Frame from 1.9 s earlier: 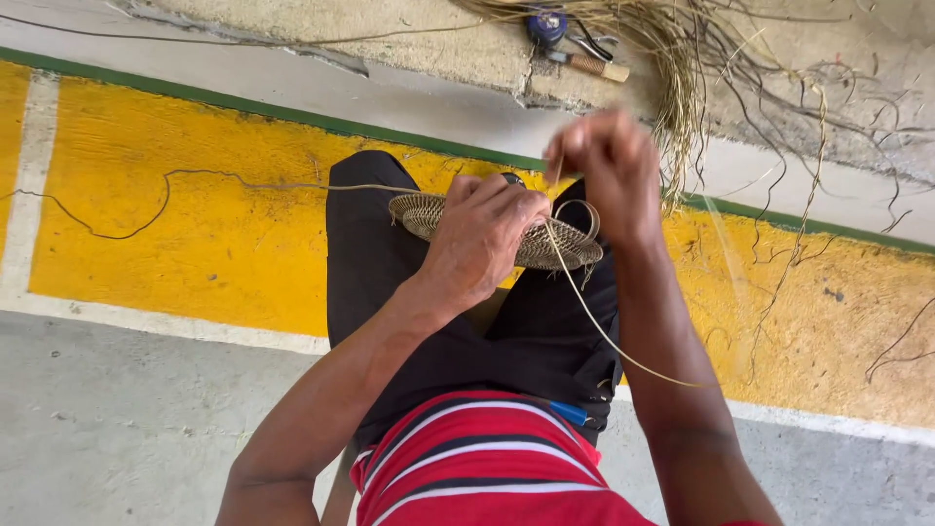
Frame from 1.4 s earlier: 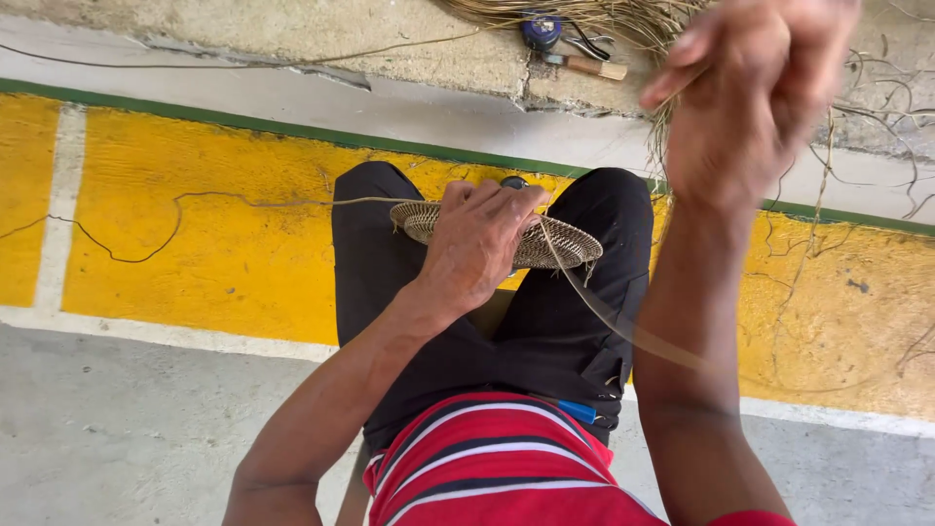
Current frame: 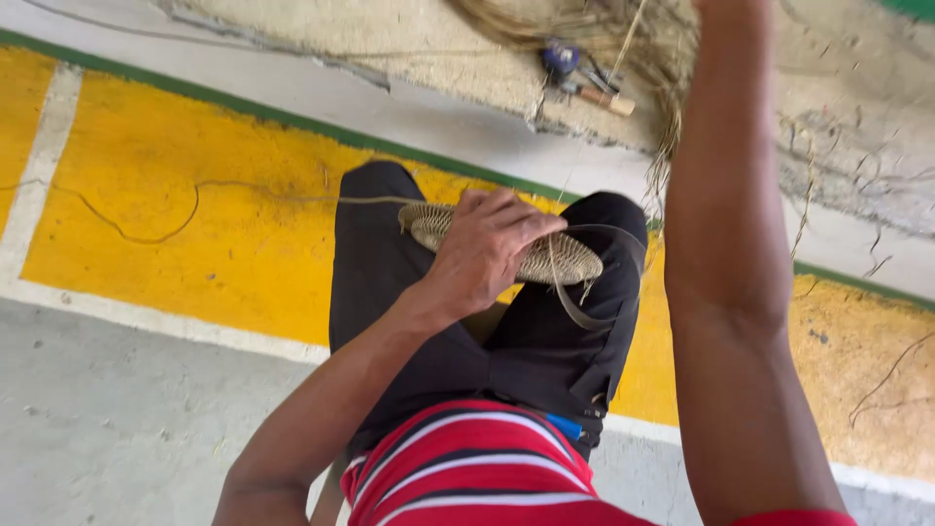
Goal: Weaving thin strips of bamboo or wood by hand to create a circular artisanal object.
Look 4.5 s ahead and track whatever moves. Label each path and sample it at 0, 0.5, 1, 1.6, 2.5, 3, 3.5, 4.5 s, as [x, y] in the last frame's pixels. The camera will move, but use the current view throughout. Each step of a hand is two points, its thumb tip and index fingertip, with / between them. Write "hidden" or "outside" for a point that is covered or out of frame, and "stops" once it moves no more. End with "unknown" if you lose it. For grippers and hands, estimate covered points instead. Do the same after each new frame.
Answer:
thin pale weaving strip: hidden [557, 321] [556, 319] [554, 314] [572, 309] [565, 152] [574, 300] [560, 338]
left hand: [532, 240]/[562, 215] [535, 227]/[561, 195] [526, 217]/[539, 192] [527, 223]/[532, 203] [532, 234]/[537, 218] [531, 236]/[542, 224] [529, 235]/[541, 224] [535, 245]/[541, 235]

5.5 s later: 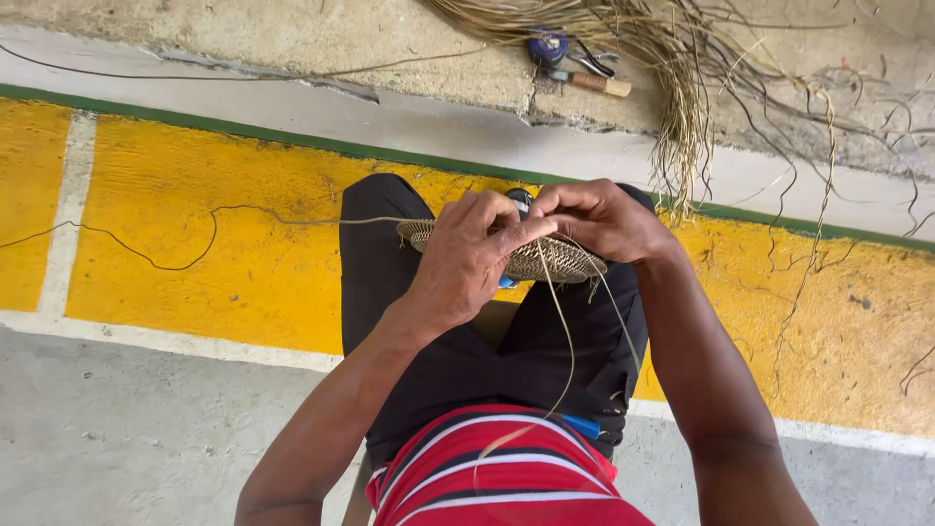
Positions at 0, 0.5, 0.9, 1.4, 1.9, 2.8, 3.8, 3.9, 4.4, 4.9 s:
thin pale weaving strip: [570, 358] [570, 352] [571, 364] [567, 378] [583, 335] [563, 331] [590, 310] [594, 195] [616, 144] [567, 168]
left hand: [516, 246]/[557, 223] [517, 246]/[558, 217] [516, 249]/[554, 220] [527, 249]/[557, 227] [526, 231]/[557, 206] [531, 217]/[544, 190] [526, 223]/[541, 213] [524, 222]/[536, 215] [529, 231]/[543, 221] [530, 234]/[555, 206]
right hand: [543, 220]/[533, 220] [553, 228]/[541, 224] [575, 116]/[557, 111] [569, 167]/[554, 175] outside [586, 230]/[589, 228] [540, 181]/[530, 171] [533, 157]/[526, 164] [577, 185]/[567, 169] [559, 197]/[593, 231]

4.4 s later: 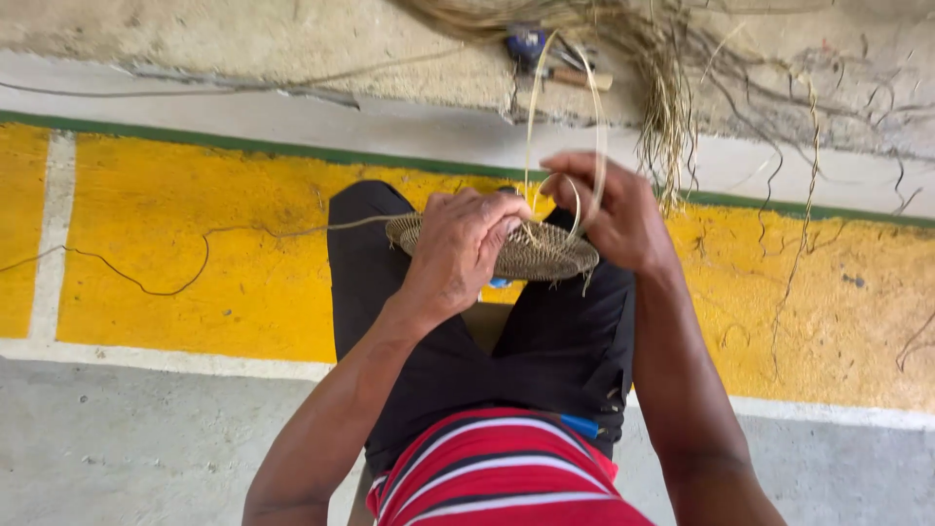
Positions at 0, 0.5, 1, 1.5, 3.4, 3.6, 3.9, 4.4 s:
thin pale weaving strip: [596, 131] [548, 159] [523, 181] [552, 288] hidden [544, 131] [541, 310] [549, 324]
left hand: [512, 224]/[526, 213] [514, 227]/[537, 197] [511, 235]/[537, 217] [514, 237]/[540, 222] [507, 229]/[530, 211] [508, 222]/[532, 205] [508, 215]/[527, 195] [508, 213]/[518, 184]
right hand: [560, 175]/[549, 159] [542, 188]/[579, 221] [529, 80]/[523, 103] [535, 132]/[535, 148] unknown

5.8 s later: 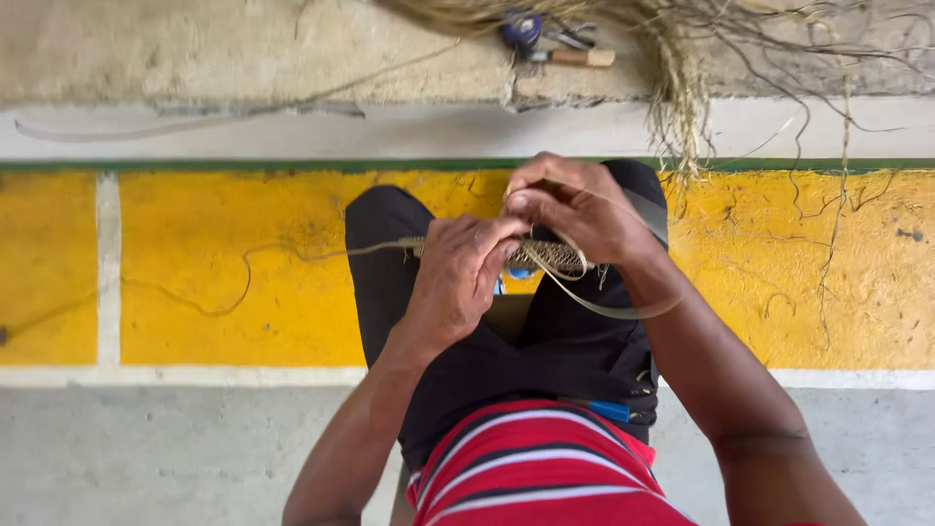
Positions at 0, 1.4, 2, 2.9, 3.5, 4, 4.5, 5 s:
round woven disc: [504, 254] [505, 271] [487, 267] [477, 262] [467, 260] [468, 263] [488, 261] [502, 262]
thin pale weaving strip: [592, 304] [616, 321] [590, 315] [543, 314] [523, 312] [477, 327] [497, 423] [517, 424]
left hand: [515, 249]/[524, 226] [473, 292]/[472, 270] [474, 289]/[473, 268] [460, 238]/[432, 232] [460, 222]/[443, 210] [466, 228]/[442, 211] [498, 301]/[493, 277] [504, 292]/[500, 274]
right hand: [517, 202]/[506, 190] [579, 287]/[572, 263] [557, 290]/[539, 273] [530, 259]/[506, 243] [531, 259]/[496, 240] [522, 257]/[493, 230] [557, 283]/[550, 263] [568, 294]/[542, 280]

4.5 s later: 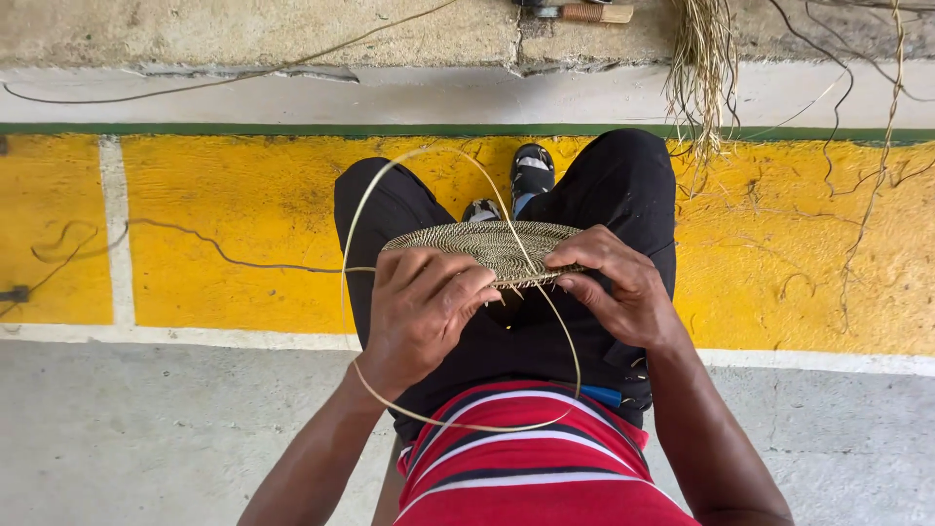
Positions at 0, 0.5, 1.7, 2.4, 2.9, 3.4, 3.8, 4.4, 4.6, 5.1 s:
thin pale weaving strip: [482, 427] [503, 429] [597, 329] [597, 347] [580, 344] [560, 319] [557, 317] [637, 218] [638, 216] [629, 215]
left hand: [496, 299]/[492, 274] [503, 289]/[501, 270] [504, 248]/[549, 238] [511, 251]/[557, 239] [518, 231]/[555, 212] [519, 225]/[533, 193] [521, 226]/[526, 209] [520, 230]/[527, 216] [521, 233]/[527, 221] [516, 237]/[522, 226]
right hand: [561, 283]/[556, 262] [572, 295]/[545, 280] [546, 230]/[528, 222] [556, 202]/[544, 200] outside [567, 240]/[573, 236] [562, 239]/[569, 234] [538, 234]/[542, 227] [539, 233]/[542, 226] [537, 240]/[541, 231]

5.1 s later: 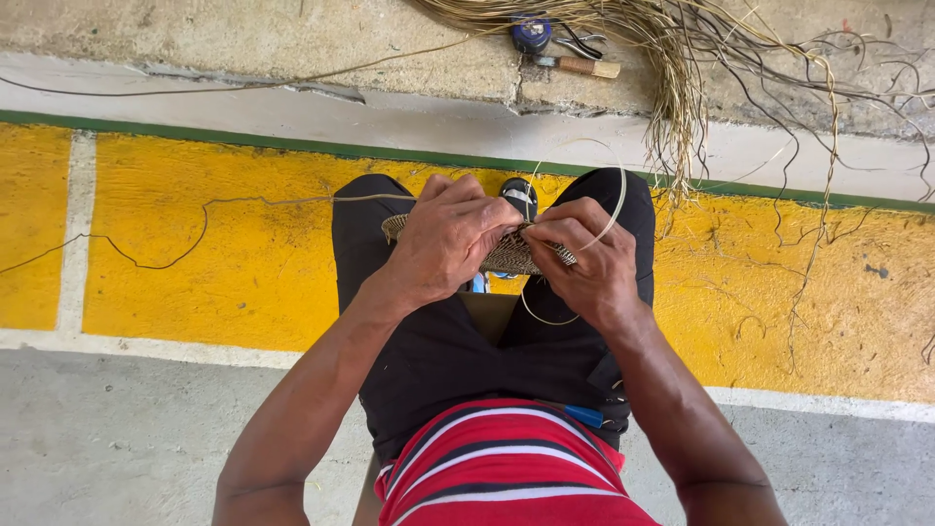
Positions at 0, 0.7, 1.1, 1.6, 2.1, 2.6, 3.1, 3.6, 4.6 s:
round woven disc: [488, 244] [500, 262] [493, 261] [496, 262] [492, 259] [495, 257] [502, 258] [508, 252] [505, 244]
thin pale weaving strip: [617, 212] [589, 286] [565, 342] [567, 335] [558, 341] [572, 331] [535, 245] [573, 302] [582, 290]
left hand: [511, 231]/[518, 220] [502, 272]/[513, 258] [507, 286]/[513, 268] [508, 282]/[517, 266] [512, 288]/[518, 273] [513, 276]/[518, 264] [518, 285]/[529, 274] [498, 247]/[517, 229] [502, 215]/[520, 200]
right hand: [530, 236]/[535, 226] [549, 211]/[540, 194] [528, 272]/[527, 268] [535, 269]/[525, 263] [535, 275]/[533, 272] [535, 248]/[528, 242] [547, 150]/[551, 153] [556, 254]/[548, 233] [570, 245]/[538, 220]

